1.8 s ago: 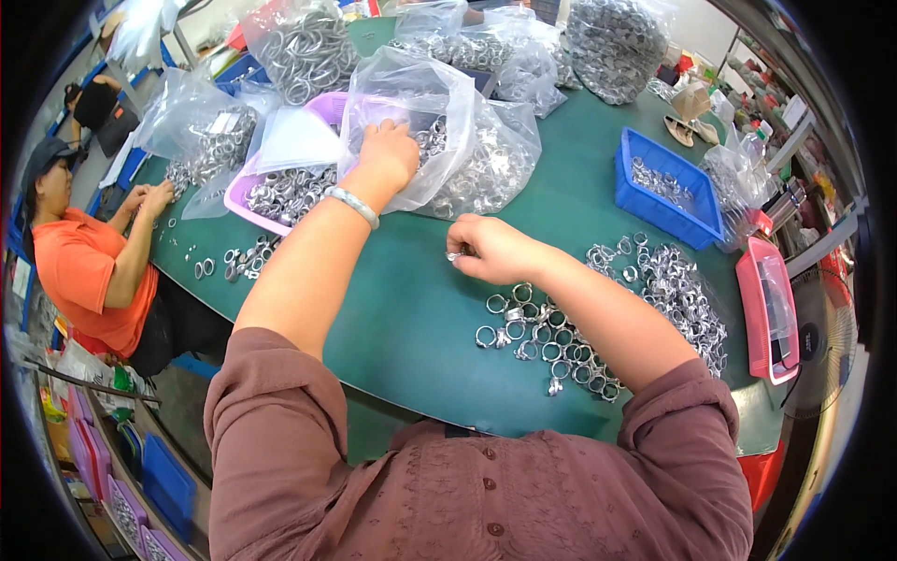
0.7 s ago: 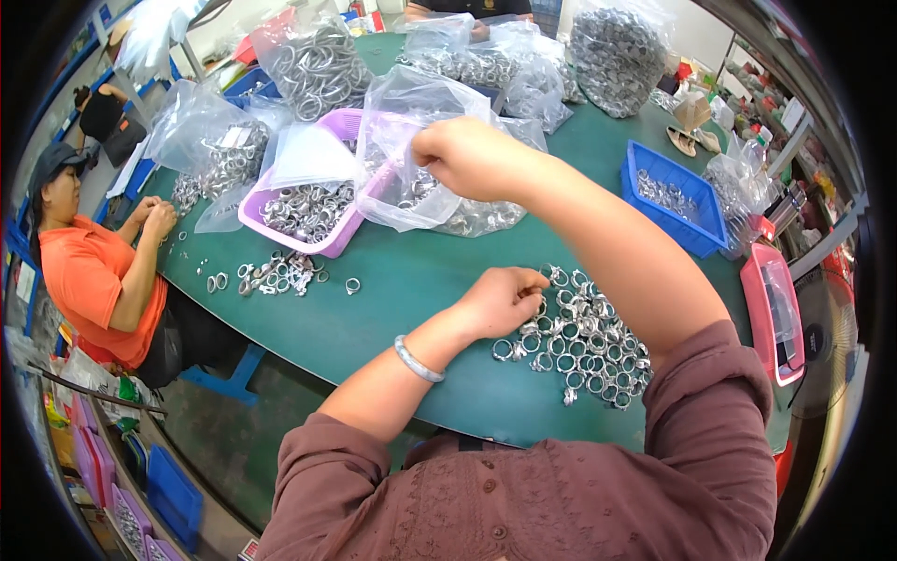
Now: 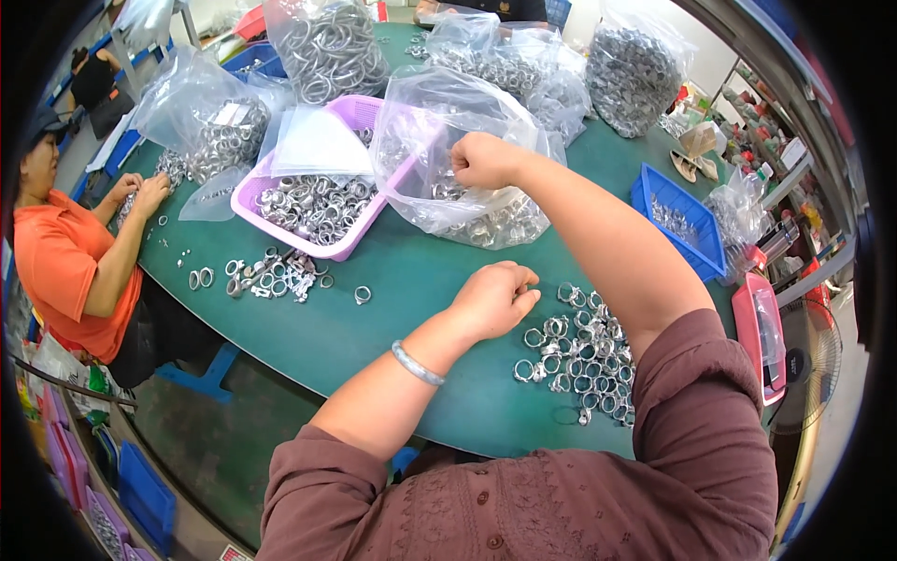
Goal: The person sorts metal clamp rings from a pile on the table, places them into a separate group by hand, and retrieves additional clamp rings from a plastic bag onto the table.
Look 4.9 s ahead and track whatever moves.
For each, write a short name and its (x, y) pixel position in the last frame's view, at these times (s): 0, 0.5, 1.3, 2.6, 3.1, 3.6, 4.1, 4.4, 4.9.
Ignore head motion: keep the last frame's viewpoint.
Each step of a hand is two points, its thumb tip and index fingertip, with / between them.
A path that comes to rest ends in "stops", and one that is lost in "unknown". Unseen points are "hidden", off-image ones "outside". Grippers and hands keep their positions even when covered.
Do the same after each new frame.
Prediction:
right hand: (463, 182)/(457, 178) (457, 184)/(460, 177) (497, 200)/(492, 195) (460, 168)/(461, 164) (469, 200)/(466, 196) (447, 184)/(437, 180) (452, 180)/(439, 175) (475, 169)/(452, 167) (469, 194)/(454, 187)

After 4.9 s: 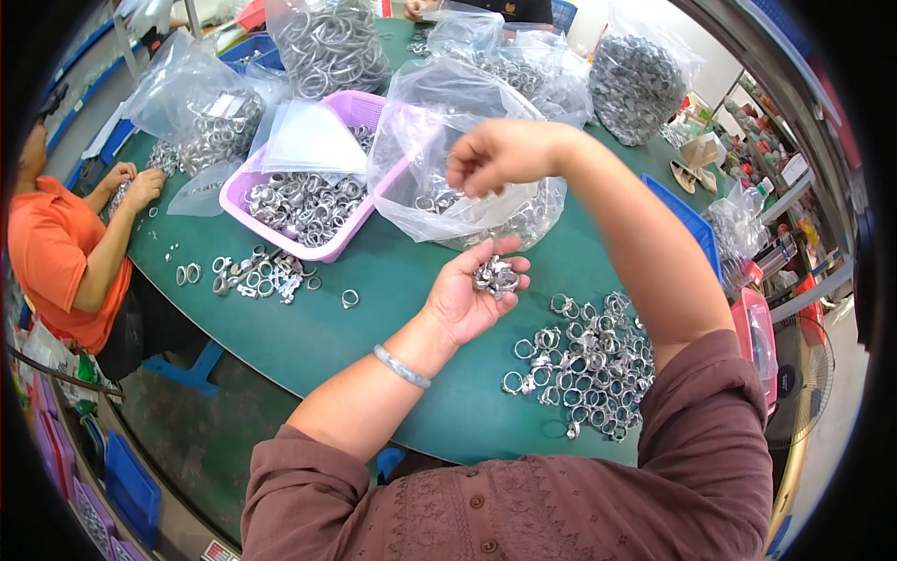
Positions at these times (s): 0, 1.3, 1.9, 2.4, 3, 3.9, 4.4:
left hand: (478, 238)/(513, 242) (468, 225)/(520, 237) (497, 251)/(521, 252) (505, 257)/(527, 257) (506, 257)/(529, 256) (474, 238)/(511, 243) (500, 246)/(524, 250)
right hand: (469, 199)/(454, 190) (498, 220)/(460, 198) (478, 187)/(468, 185) (475, 179)/(453, 176) (459, 185)/(446, 182) (491, 215)/(472, 219) (486, 185)/(485, 182)

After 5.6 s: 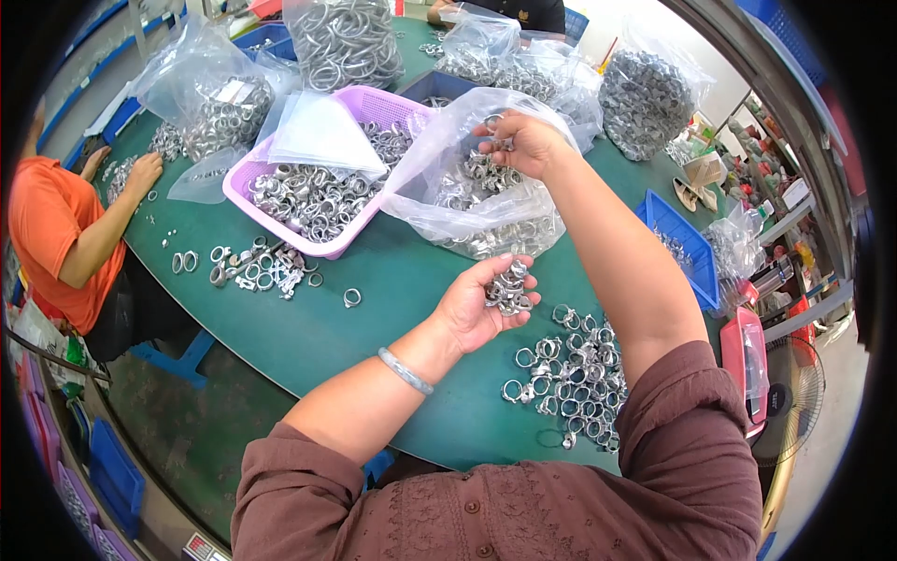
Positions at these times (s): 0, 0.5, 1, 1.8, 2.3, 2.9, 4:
handful of metal clamp rings: (507, 288) (510, 291) (514, 298) (520, 309) hidden hidden hidden
pile of metal clamp rings: (576, 376) (576, 376) (576, 376) (576, 376) (606, 364) (621, 362) (653, 366)
metal clamp ring: hidden hidden (478, 157) (631, 267) hidden hidden hidden
right hand: (483, 123)/(482, 120) (482, 151)/(480, 141) (483, 162)/(472, 158) (635, 272)/(630, 265) (616, 378)/(624, 347) (625, 393)/(632, 368) (610, 425)/(622, 406)

